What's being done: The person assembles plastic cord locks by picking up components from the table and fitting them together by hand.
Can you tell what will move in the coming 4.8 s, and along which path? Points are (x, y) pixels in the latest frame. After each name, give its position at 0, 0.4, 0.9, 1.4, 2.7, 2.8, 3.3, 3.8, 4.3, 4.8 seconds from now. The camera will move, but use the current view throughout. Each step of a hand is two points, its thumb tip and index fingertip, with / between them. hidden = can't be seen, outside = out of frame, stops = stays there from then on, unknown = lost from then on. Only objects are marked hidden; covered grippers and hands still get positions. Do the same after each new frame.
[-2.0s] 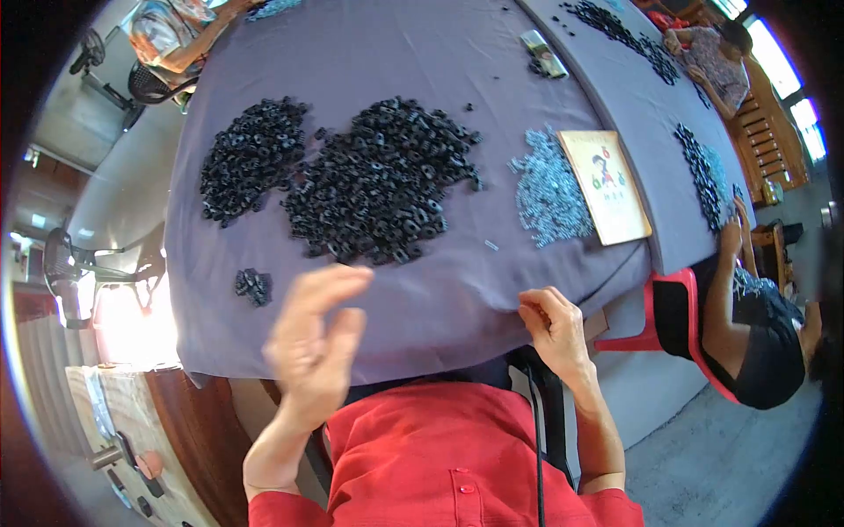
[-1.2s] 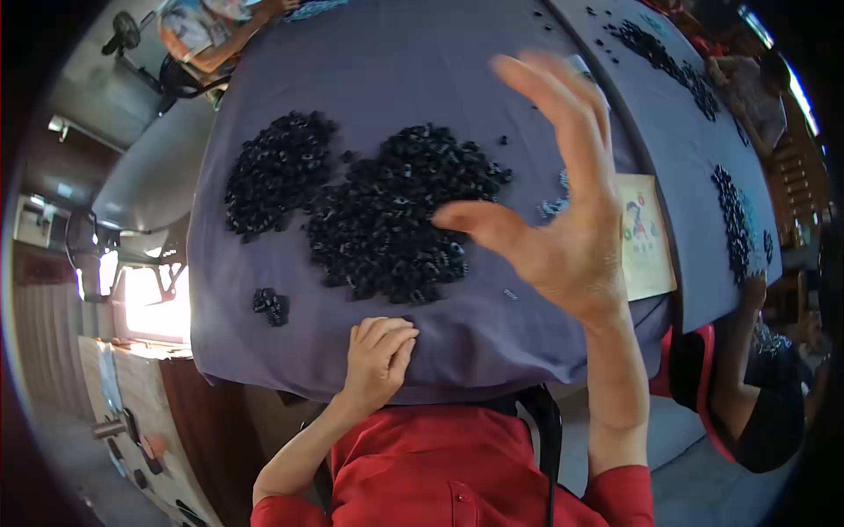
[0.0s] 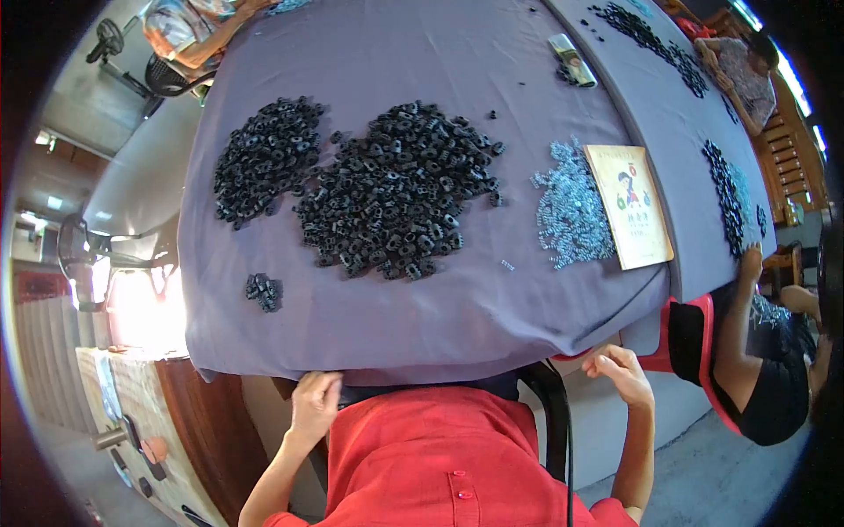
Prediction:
left hand: (337, 384)/(338, 379) (335, 397)/(331, 386) (328, 400)/(322, 392) (329, 399)/(322, 393) (364, 364)/(360, 365) (381, 352)/(378, 349) (277, 288)/(259, 273) (256, 286)/(248, 276) (385, 238)/(365, 199) (415, 236)/(395, 195)
right hand: (590, 372)/(587, 373) (559, 369)/(548, 369) (555, 393)/(563, 365) (534, 382)/(548, 360) (543, 309)/(542, 298) (512, 281)/(511, 268) (505, 276)/(508, 267) (506, 273)/(512, 270) (510, 275)/(513, 265) (671, 202)/(663, 208)

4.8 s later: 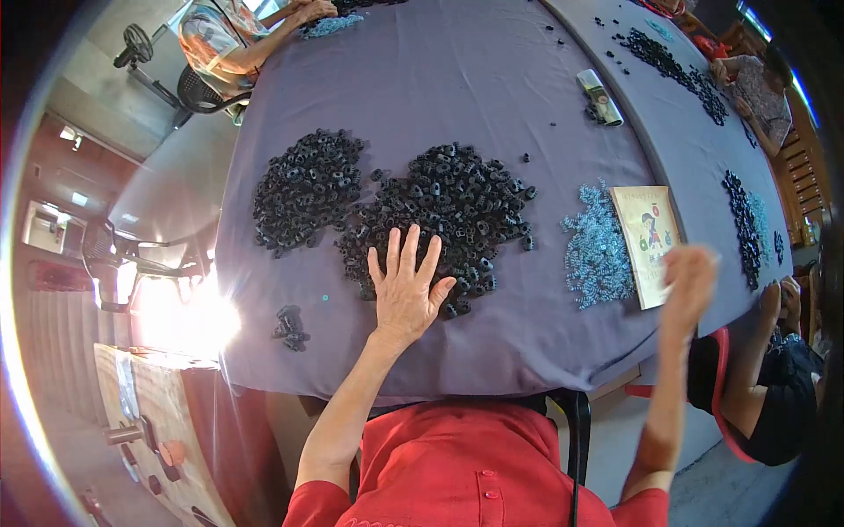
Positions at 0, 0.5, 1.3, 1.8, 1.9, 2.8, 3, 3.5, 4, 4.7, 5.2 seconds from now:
small blue spring: hidden hidden hidden (529, 259) (530, 259) (524, 264) (524, 264) (523, 264) (522, 264) (469, 316) (473, 318)
black cord lock body: hidden hidden hidden hidden hidden hidden hidden hidden (439, 301) (454, 305) (459, 314)
left hand: (453, 278)/(435, 239) (455, 282)/(445, 243) (479, 202)/(452, 161) (504, 221)/(487, 175) (466, 198)/(455, 168) (435, 323)/(430, 311) (452, 323)/(451, 306) (454, 317)/(450, 305) (432, 303)/(437, 295) (448, 311)/(450, 294) (458, 326)/(458, 309)
right hand: (687, 252)/(679, 257) (718, 166)/(715, 171) (534, 264)/(536, 253) (534, 263)/(531, 257) stops

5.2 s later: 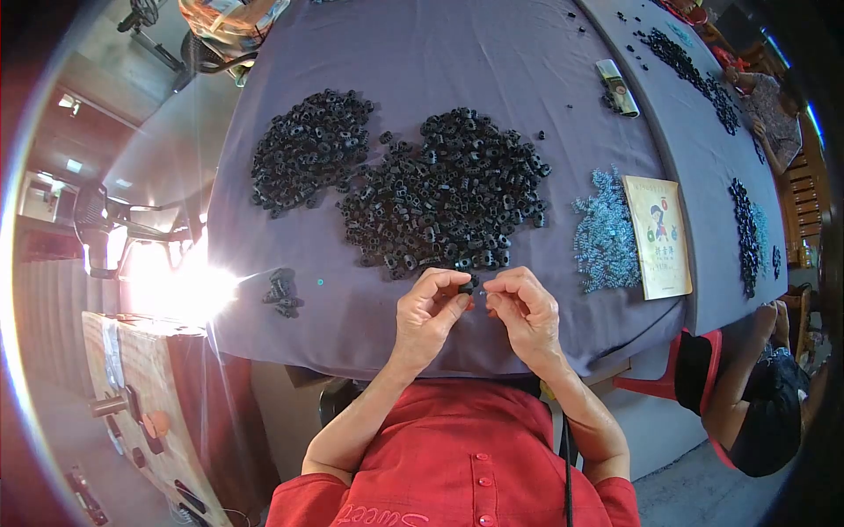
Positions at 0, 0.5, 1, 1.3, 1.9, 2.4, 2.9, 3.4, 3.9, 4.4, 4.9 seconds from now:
black cord lock body: (468, 286) (470, 286) (471, 292) (477, 311) (384, 298) (385, 299) (386, 300) (386, 300) (390, 300) (390, 300) (431, 279)
left hand: (466, 298)/(468, 280) (463, 287)/(463, 269) (465, 295)/(466, 281) (468, 314)/(471, 302) (374, 297)/(376, 288) (372, 298)/(377, 290) unknown
right hand: (491, 297)/(490, 288) (484, 302)/(487, 297) (484, 304)/(485, 300) (477, 319)/(488, 310) (471, 304)/(472, 298) (427, 283)/(419, 259) (427, 298)/(414, 263) (412, 236)/(399, 229) (416, 234)/(407, 230) (413, 236)/(411, 231) (480, 234)/(467, 240)

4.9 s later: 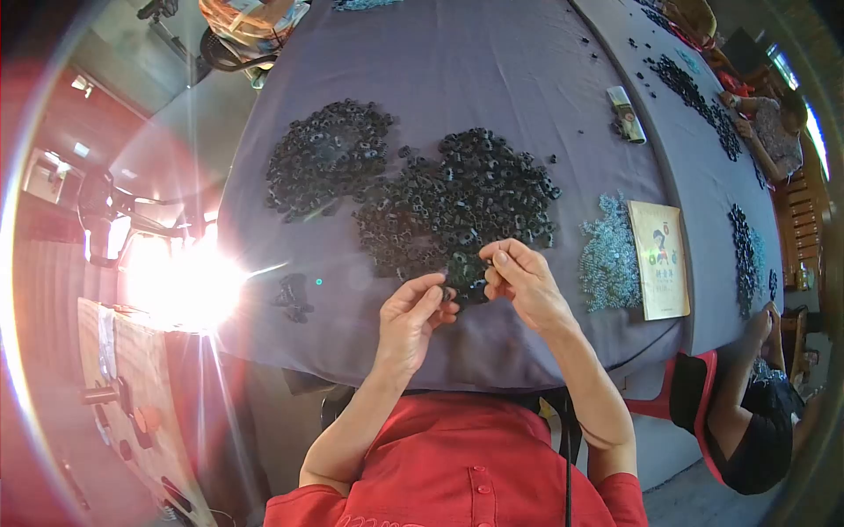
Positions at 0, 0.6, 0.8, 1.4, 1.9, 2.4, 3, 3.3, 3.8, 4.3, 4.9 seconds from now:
black cord lock body: (446, 292) (493, 290) (492, 292) (495, 294) (496, 295) (498, 295) (500, 300) (500, 301) (500, 302) (498, 316) (503, 316)
black cord lock plunger: (488, 262) (499, 296) (497, 296) (497, 297) (497, 298) (498, 299) (498, 304) (498, 306) (498, 307) (496, 318) (500, 320)
left hand: (433, 289)/(438, 276) (476, 288)/(480, 277) (477, 289)/(479, 279) (480, 295)/(480, 283) (482, 294)/(482, 283) (485, 294)/(484, 284) (488, 301)/(489, 288) (491, 304)/(491, 292) (493, 306)/(493, 292) (490, 311)/(488, 289) (492, 309)/(496, 291)
right hand: (495, 252)/(482, 257) (508, 294)/(505, 295) (504, 294)/(503, 294) (503, 302)/(505, 300) (501, 301)/(504, 298) (504, 304)/(505, 300) (504, 308)/(509, 304) (504, 307)/(508, 302) (504, 309)/(507, 300) (487, 332)/(489, 301) (489, 333)/(495, 305)

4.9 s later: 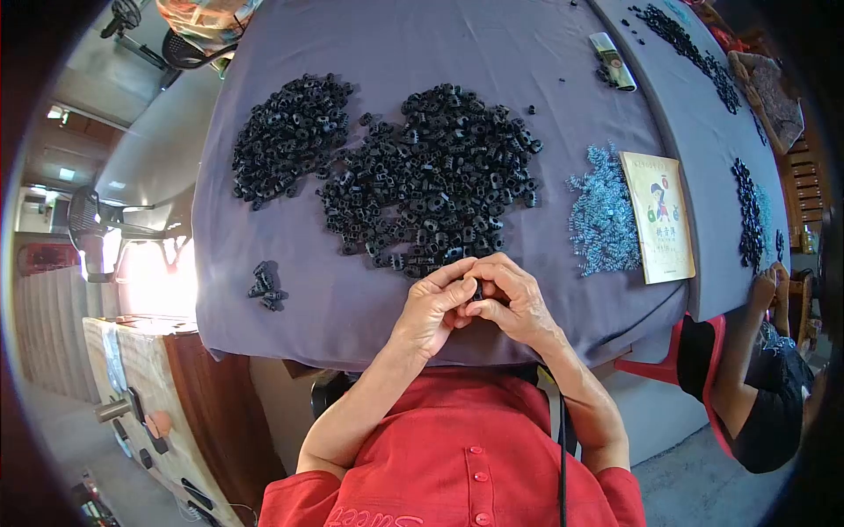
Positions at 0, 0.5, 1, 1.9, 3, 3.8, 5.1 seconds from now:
black cord lock body: (477, 290) (478, 288) (477, 294) (314, 280) hidden (300, 284) (300, 284)
left hand: (468, 281)/(473, 260) (469, 277)/(475, 263) (467, 284)/(470, 263) (311, 284)/(307, 274) (337, 249)/(327, 223) (427, 231)/(416, 189) (437, 219)/(456, 206)
right hand: (467, 308)/(471, 277) (467, 304)/(470, 272) (465, 312)/(467, 277) (577, 263)/(581, 262) (536, 250)/(537, 242) stops

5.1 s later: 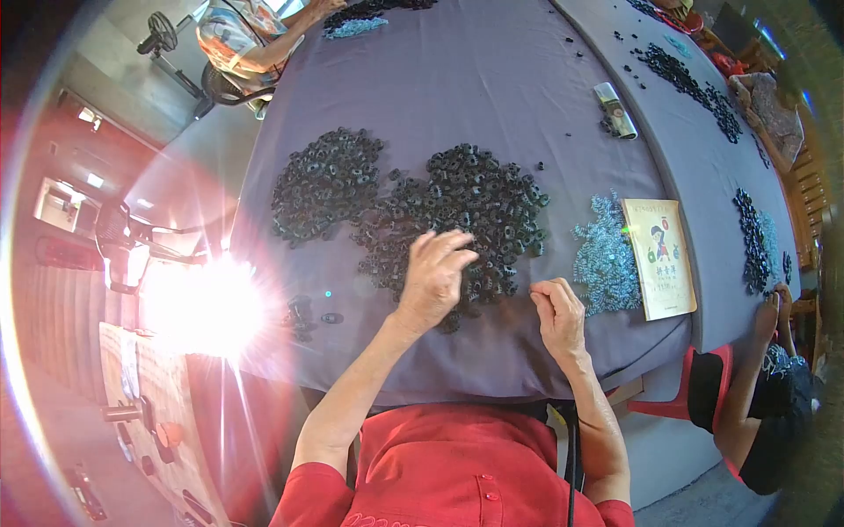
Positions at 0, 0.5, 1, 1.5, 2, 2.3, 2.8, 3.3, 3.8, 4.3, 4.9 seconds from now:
black cord lock body: hidden hidden (417, 202) (459, 285) (484, 307) (487, 307) (489, 311) (477, 341) (436, 317) (436, 305) (434, 303)
small blue spring: (529, 291) (526, 288) (524, 290) (520, 297) (500, 316) (497, 316) (494, 315) hidden hidden hidden hidden
left hand: (455, 266)/(471, 255) (419, 209)/(423, 193) (415, 210)/(416, 198) (459, 292)/(459, 274) (482, 315)/(481, 295) (478, 306)/(482, 293) (476, 309)/(479, 298) (469, 340)/(469, 331) (426, 316)/(429, 307) (426, 301)/(430, 293) (423, 302)/(426, 293)
right hand: (539, 293)/(538, 290) (539, 294)/(538, 289) (535, 297)/(534, 291) (529, 303)/(531, 297) (510, 323)/(512, 316) (508, 323)/(510, 317) (503, 321)/(503, 314) (481, 349)/(490, 340) (467, 309)/(465, 297) (462, 289)/(454, 266) (460, 281)/(456, 262)

